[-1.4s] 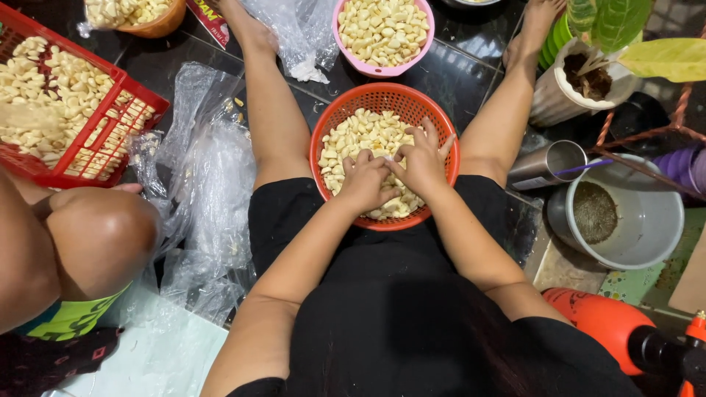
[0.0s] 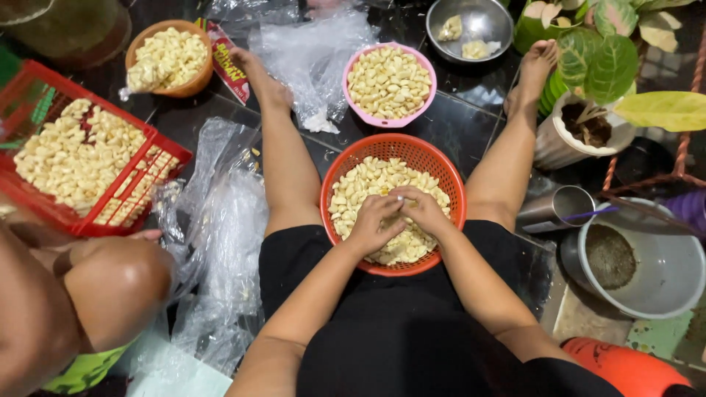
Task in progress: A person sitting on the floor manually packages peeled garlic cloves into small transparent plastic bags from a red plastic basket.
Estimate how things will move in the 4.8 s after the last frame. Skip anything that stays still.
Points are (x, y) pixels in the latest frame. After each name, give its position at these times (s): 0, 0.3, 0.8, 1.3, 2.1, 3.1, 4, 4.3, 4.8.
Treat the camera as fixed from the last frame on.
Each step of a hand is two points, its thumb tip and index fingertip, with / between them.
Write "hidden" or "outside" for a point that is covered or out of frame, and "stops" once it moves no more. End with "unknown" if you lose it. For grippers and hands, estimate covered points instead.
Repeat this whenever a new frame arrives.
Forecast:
small clear bag of garlic: (399, 229) (404, 230) (416, 189) (464, 54) stops
small clear plastic garlic bag: hidden hidden hidden hidden hidden (208, 226) (357, 189) (353, 161) (363, 163)
left hand: (406, 226)/(403, 202) (407, 224)/(406, 200) (395, 200)/(383, 170) (386, 201)/(382, 181) (264, 194)/(246, 188) (199, 231)/(200, 232) (337, 191)/(340, 191) (390, 194)/(359, 175) (364, 191)/(364, 185)
right hand: (395, 207)/(392, 196) (394, 209)/(389, 201) (430, 169)/(427, 165) (497, 35)/(495, 36) (379, 213)/(384, 181) (379, 214)/(379, 184) (380, 187)/(374, 181) (395, 175)/(399, 175) (390, 188)/(397, 187)

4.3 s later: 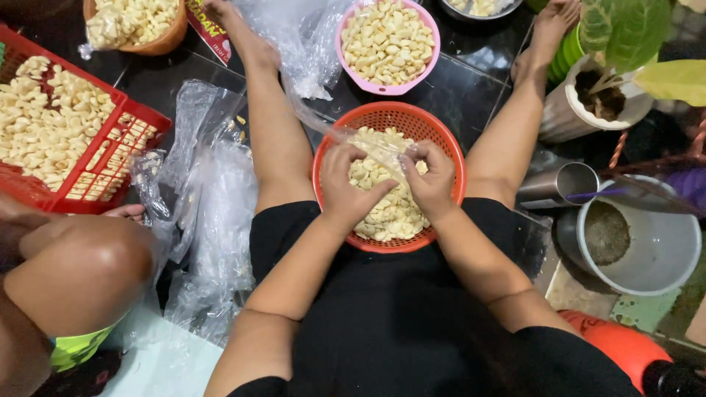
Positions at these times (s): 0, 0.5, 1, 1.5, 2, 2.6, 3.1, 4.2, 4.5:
small clear plastic garlic bag: (355, 140) (365, 138) (376, 136) (375, 152) (373, 159) (361, 156) (373, 164) (377, 167) (381, 178)
left hand: (396, 180)/(362, 157) (365, 169)/(366, 162) (372, 174)/(375, 172) (381, 177)/(377, 183) (357, 176)/(354, 173) (363, 181)/(363, 174) (361, 175)/(373, 166) (362, 179)/(374, 165) (363, 183)/(377, 179)
right hand: (401, 157)/(406, 157) (394, 166)/(402, 166) (391, 167)/(388, 163) (394, 165)/(398, 175) (389, 174)/(390, 166) (383, 198)/(375, 182) (405, 161)/(411, 138) (387, 202)/(401, 179) (391, 196)/(404, 183)

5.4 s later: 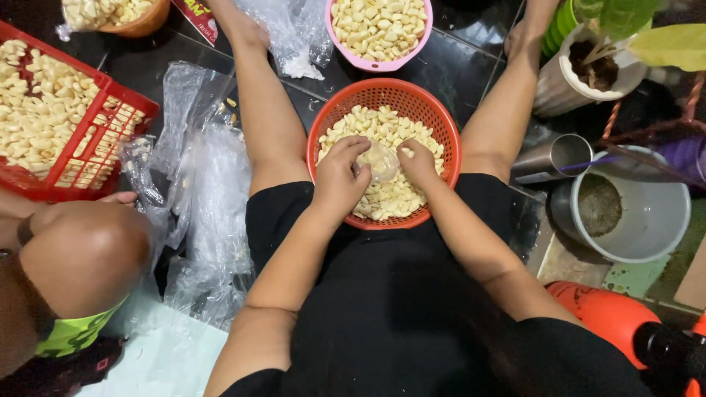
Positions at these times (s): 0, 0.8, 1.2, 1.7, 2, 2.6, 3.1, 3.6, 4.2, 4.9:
small clear plastic garlic bag: (378, 163) (398, 157) (394, 156) (358, 138) (345, 133) (347, 139) (343, 142) (341, 144) (354, 146) (392, 159)
handful of peeled garlic cloves: (407, 153) (413, 123) hidden hidden hidden hidden hidden hidden hidden hidden
handful of peeled garlic cloves: hidden hidden hidden hidden hidden hidden hidden hidden (394, 142) (416, 125)
left hand: (367, 168)/(370, 147) (389, 167)/(391, 141) (387, 165)/(388, 141) (350, 140)/(345, 109) (337, 135)/(324, 104) (337, 139)/(327, 108) (334, 142)/(325, 111) (331, 144)/(323, 114) (344, 150)/(341, 122) (382, 163)/(387, 135)
right hand: (400, 155)/(400, 149) (419, 112)/(415, 103) (424, 115)/(413, 114) (398, 117)/(401, 107) (351, 171)/(361, 137) (346, 200)/(361, 161) (356, 188)/(359, 163) (357, 184)/(361, 163) (385, 145)/(385, 141) (420, 116)/(416, 104)

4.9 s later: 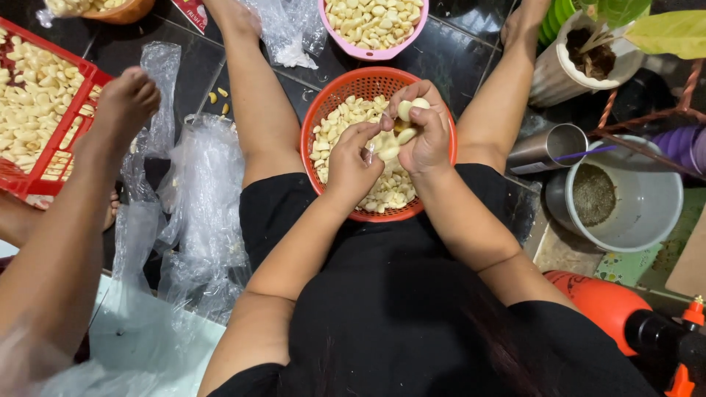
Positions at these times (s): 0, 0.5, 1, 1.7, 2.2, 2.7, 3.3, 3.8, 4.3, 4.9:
small clear plastic garlic bag: (385, 152) (383, 148) (366, 153) (365, 118) (366, 112) (368, 120) (360, 129) (390, 121) (402, 160) (414, 182)
left hand: (376, 156)/(380, 127) (375, 156)/(377, 128) (354, 142)/(355, 127) (350, 111)/(347, 104) (348, 114)/(346, 106) (334, 104)/(334, 103) (377, 154)/(369, 116) (380, 154)/(377, 161) (389, 179)/(387, 173) (431, 165)/(427, 170)
right hand: (413, 107)/(409, 95) (418, 108)/(409, 98) (379, 147)/(376, 139) (400, 94)/(405, 79) (385, 98)/(386, 84) (363, 153)/(380, 67) (349, 115)/(329, 110) (376, 176)/(361, 170) (412, 145)/(410, 146) (413, 162)/(401, 124)

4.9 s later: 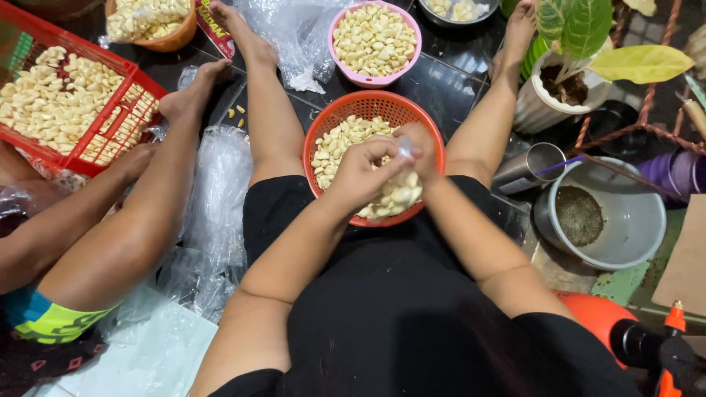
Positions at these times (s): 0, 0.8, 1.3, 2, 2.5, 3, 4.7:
small clear plastic garlic bag: (399, 185) (380, 174) (392, 190) (395, 171) (399, 181) (388, 187) hidden
left hand: (409, 161)/(406, 166) (379, 168)/(376, 166) (394, 193)/(392, 184) (391, 201)/(385, 184) (405, 207)/(400, 174) (384, 177)/(393, 162) (313, 138)/(326, 130)
right hand: (401, 172)/(392, 140) (393, 155)/(390, 166) (390, 169)/(393, 169) (388, 170)/(396, 172) (401, 165)/(402, 166) (387, 170)/(383, 151) unknown

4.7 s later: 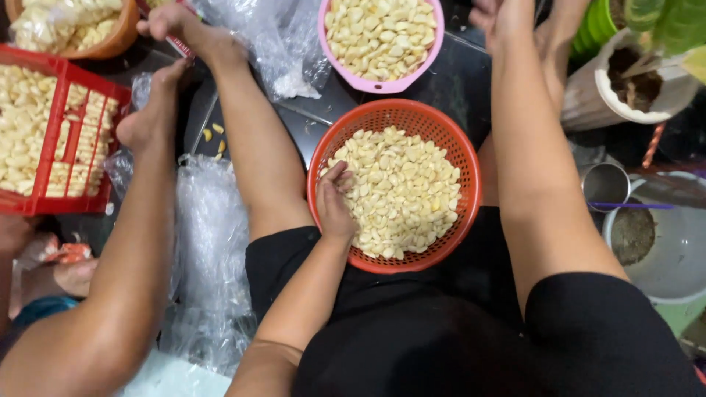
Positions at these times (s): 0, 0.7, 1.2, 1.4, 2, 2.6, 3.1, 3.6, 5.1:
empty clear plastic bag: hidden hidden hidden hidden (227, 214) (252, 192) (358, 222) (375, 188) (438, 200)
handful of peeled garlic cloves: hidden hidden hidden hidden hidden hidden hidden (405, 191) (478, 181)
left hand: (329, 182)/(343, 165) (266, 226)/(248, 223) (247, 275)/(204, 270) (252, 252)/(218, 236) (231, 215)/(221, 227) (251, 207)/(255, 173) (390, 233)/(414, 210) (316, 211)/(316, 174) (423, 210)/(434, 172)

